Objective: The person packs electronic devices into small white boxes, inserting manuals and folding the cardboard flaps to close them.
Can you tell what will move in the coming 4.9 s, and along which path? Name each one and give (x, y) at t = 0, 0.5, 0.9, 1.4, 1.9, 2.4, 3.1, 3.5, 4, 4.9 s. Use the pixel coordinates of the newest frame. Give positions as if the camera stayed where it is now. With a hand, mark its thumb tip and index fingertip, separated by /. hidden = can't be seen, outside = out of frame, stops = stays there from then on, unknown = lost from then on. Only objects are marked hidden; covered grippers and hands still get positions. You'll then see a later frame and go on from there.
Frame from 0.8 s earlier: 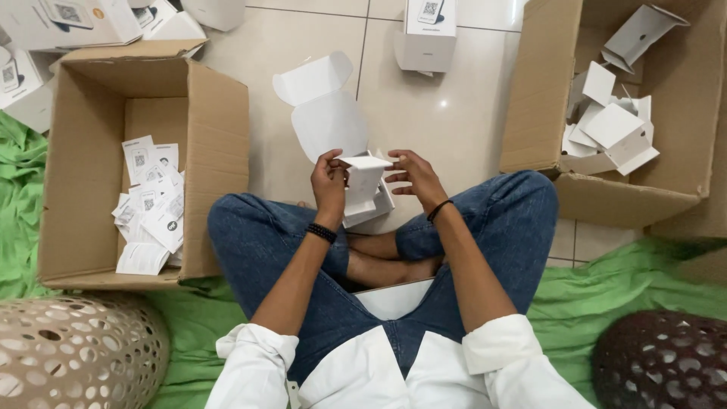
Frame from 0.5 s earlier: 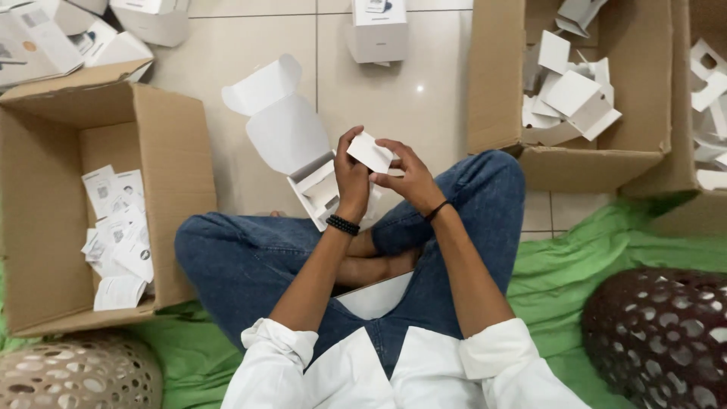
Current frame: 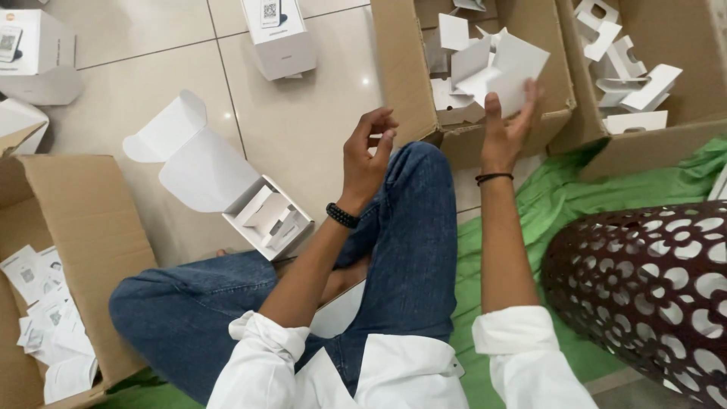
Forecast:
open white product box: (268, 218) (268, 218) (262, 222) (264, 222) (251, 206) (251, 206) (251, 206) (251, 206) (273, 220) (275, 219)
folded white cardboard insert: (511, 72) (441, 84) stops
white cardboard insert with slot: (268, 218) (268, 218) (258, 218) (246, 214) (237, 180) (402, 102) (647, 69) (626, 39) hidden hidden
white QR code card: hidden hidden hidden hidden (252, 211) hidden hidden hidden (272, 219) (285, 209)
left hand: (389, 131)/(387, 107) (270, 181)/(270, 172) (239, 215)/(233, 204) (234, 202)/(231, 197) (230, 190)/(225, 174) (373, 118)/(374, 89) (488, 141)/(492, 109) (277, 149)/(276, 137) (264, 216)/(265, 202) (284, 217)/(278, 201)
right hand: (489, 98)/(519, 82) (314, 154)/(317, 131) (279, 231)/(267, 226) (264, 223)/(256, 221) (275, 191)/(271, 176) (403, 150)/(409, 134) (565, 76)/(575, 63) (329, 132)/(327, 118) (306, 228)/(297, 227) (305, 228)/(296, 229)

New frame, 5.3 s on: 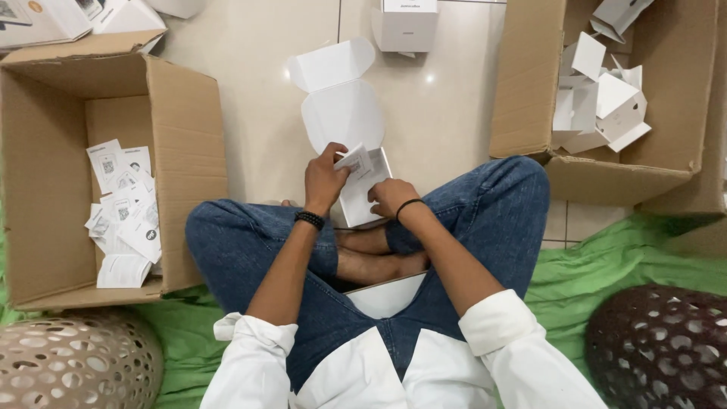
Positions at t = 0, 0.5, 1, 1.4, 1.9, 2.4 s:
white Jio manual: hidden (374, 154) (402, 137) (379, 144) (387, 147) (391, 145)
left hand: (350, 169)/(344, 151) (354, 161)/(349, 150) (334, 152)/(341, 154) (349, 155)/(356, 156) (358, 160)/(359, 158) (347, 156)/(350, 153)
right hand: (379, 208)/(376, 202) (376, 166)/(376, 163) (406, 142)/(404, 142) (384, 155)/(379, 154) (377, 165)/(379, 153) (393, 148)/(392, 141)

